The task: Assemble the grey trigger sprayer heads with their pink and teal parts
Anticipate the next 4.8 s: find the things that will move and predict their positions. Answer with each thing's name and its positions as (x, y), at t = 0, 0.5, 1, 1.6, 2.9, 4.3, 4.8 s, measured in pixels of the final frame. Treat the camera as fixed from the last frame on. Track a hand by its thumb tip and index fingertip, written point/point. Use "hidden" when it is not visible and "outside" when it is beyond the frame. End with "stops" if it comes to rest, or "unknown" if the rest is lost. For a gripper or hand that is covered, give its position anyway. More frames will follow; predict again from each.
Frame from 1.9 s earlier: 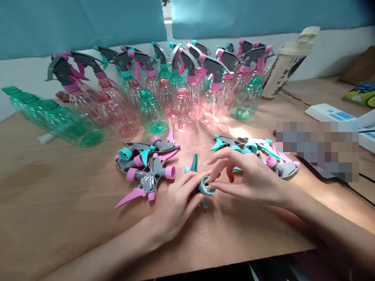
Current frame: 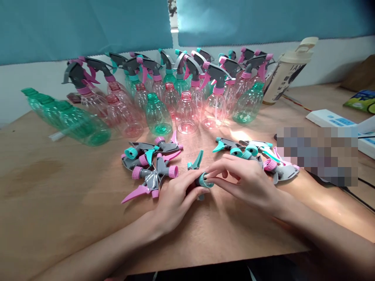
grey sprayer head with teal trigger: (200, 176) (165, 150) (155, 152) hidden (168, 150) stops
grey sprayer head with teal trigger: (227, 144) (227, 144) (227, 144) (227, 144) (228, 142) (204, 179) (205, 180)
left hand: (204, 187)/(210, 169) (175, 162)/(175, 146) (157, 160)/(163, 149) (178, 162)/(181, 153) (230, 149)/(240, 146) (209, 178)/(207, 161) (208, 181)/(208, 159)
right hand: (211, 176)/(207, 176) (216, 171)/(213, 164) (208, 173)/(205, 171) (206, 176)/(202, 172) (244, 195)/(238, 197) (217, 161)/(212, 143) (209, 162)/(206, 147)

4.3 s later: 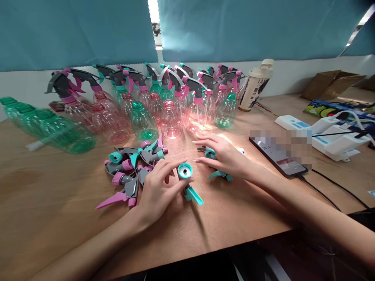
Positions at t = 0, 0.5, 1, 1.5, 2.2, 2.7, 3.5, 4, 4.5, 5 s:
grey sprayer head with teal trigger: (186, 180) (186, 181) (186, 183) (185, 182) (185, 183) (185, 184) (188, 189) (186, 183) stops
white ring gasket: (185, 171) (186, 173) (187, 176) (187, 176) (187, 176) (189, 180) hidden hidden hidden hidden
left hand: (190, 179)/(188, 163) (189, 181)/(189, 161) (189, 183)/(191, 163) (184, 180)/(189, 163) (184, 182)/(191, 164) (184, 181)/(193, 168) (190, 187)/(199, 175) (185, 181)/(193, 171) (189, 181)/(194, 171) (190, 181)/(195, 170)
right hand: (197, 163)/(193, 147) (191, 164)/(188, 150) (195, 175)/(194, 173) (190, 187)/(189, 173) (190, 186)/(188, 175) (192, 185)/(187, 160) (196, 190)/(181, 162) (194, 188)/(184, 157) (196, 186)/(184, 161) (195, 183)/(184, 160)

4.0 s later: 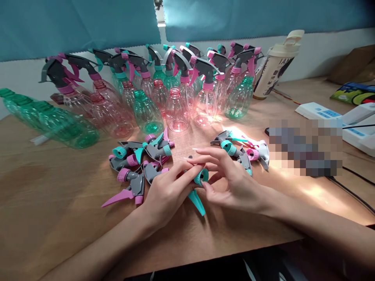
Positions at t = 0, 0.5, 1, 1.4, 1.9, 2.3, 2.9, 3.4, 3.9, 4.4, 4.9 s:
grey sprayer head with teal trigger: (196, 182) (198, 182) (197, 181) (196, 177) (192, 174) (192, 177) (200, 187) stops
white ring gasket: hidden hidden hidden hidden (202, 159) (210, 162) (209, 177) (206, 178) (201, 176) (201, 177) (203, 179)
left hand: (195, 179)/(203, 168) (199, 180)/(204, 168) (200, 179)/(205, 167) (198, 174)/(202, 164) (193, 173)/(198, 157) (194, 175)/(199, 162) (204, 186)/(208, 175) (199, 186)/(207, 171) stops
right hand: (204, 187)/(194, 154) (207, 185)/(193, 158) (205, 181)/(193, 157) (203, 174)/(195, 160) (201, 162)/(194, 156) (206, 156)/(206, 162) (202, 171)/(196, 174) (210, 161)/(204, 155) (210, 174)/(207, 175) (210, 180)/(203, 176) (206, 180)/(203, 178)

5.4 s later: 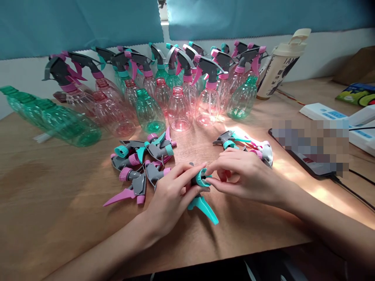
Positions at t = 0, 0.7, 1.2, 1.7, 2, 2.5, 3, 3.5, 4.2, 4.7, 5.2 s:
grey sprayer head with teal trigger: (199, 185) (199, 183) (164, 171) (125, 166) hidden hidden hidden hidden hidden hidden hidden
grey sprayer head with teal trigger: (224, 138) (224, 138) (224, 138) (224, 138) (224, 138) (226, 139) (214, 135) (213, 185) (207, 183) (208, 185) (207, 187)
white ring gasket: (204, 177) (181, 170) (164, 165) hidden hidden hidden hidden hidden hidden hidden hidden
white ring gasket: hidden hidden hidden hidden hidden hidden hidden (223, 194) (216, 190) (217, 192) (216, 195)
left hand: (202, 184)/(208, 167) (203, 181)/(211, 164) (172, 172)/(169, 153) (134, 167)/(129, 160) (173, 159)/(174, 152) (225, 144)/(234, 146) (221, 145)/(222, 139) (217, 195)/(230, 182) (207, 196)/(221, 184) (212, 199)/(221, 186) (213, 196)/(222, 188)
right hand: (209, 178)/(208, 177) (209, 176)/(206, 178) (228, 172)/(222, 164) (256, 160)/(249, 143) (252, 158)/(250, 150) (238, 173)/(235, 153) (242, 172)/(235, 155) (238, 159)/(234, 156) (230, 224)/(221, 206) (226, 224)/(218, 204) (220, 192)/(220, 175)

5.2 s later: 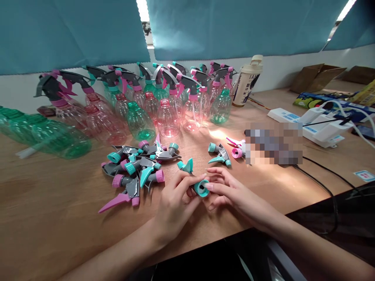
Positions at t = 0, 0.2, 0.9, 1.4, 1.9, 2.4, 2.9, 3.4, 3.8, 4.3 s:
grey sprayer head with teal trigger: (195, 183) (193, 183) (191, 179) (192, 179) (192, 179) (193, 179) (192, 178) (190, 170) (189, 169) (186, 157)
white ring gasket: (202, 187) hidden hidden hidden hidden hidden hidden hidden hidden (188, 187)
left hand: (200, 189)/(206, 180) (198, 187)/(205, 178) (199, 186)/(206, 178) (198, 184)/(206, 179) (197, 186)/(204, 178) (198, 185)/(205, 179) (199, 188)/(205, 179) (197, 181)/(202, 170) (195, 179)/(201, 169) (191, 167)/(198, 153)
right hand: (205, 183)/(205, 172) (202, 182)/(201, 175) (201, 181)/(196, 174) (201, 181)/(194, 171) unknown

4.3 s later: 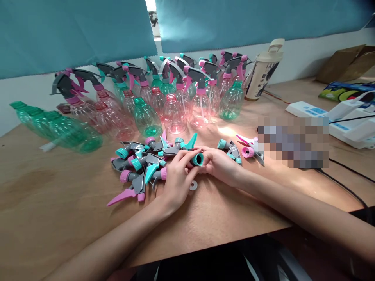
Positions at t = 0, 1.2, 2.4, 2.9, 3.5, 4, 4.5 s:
grey sprayer head with teal trigger: (192, 155) (181, 150) (193, 163) (195, 165) stops
white ring gasket: (193, 186) (192, 171) (197, 165) (200, 166) stops
left hand: (197, 165)/(205, 151) (189, 160)/(188, 145) (204, 173)/(201, 154) (207, 177)/(204, 156) (208, 178)/(206, 162) (204, 174)/(206, 161) (206, 174)/(208, 159)
right hand: (204, 166)/(193, 150) (190, 175)/(192, 178) (202, 150)/(198, 141) (205, 159)/(195, 135) (213, 172)/(192, 134) (209, 174)/(192, 131) (211, 168)/(195, 127)

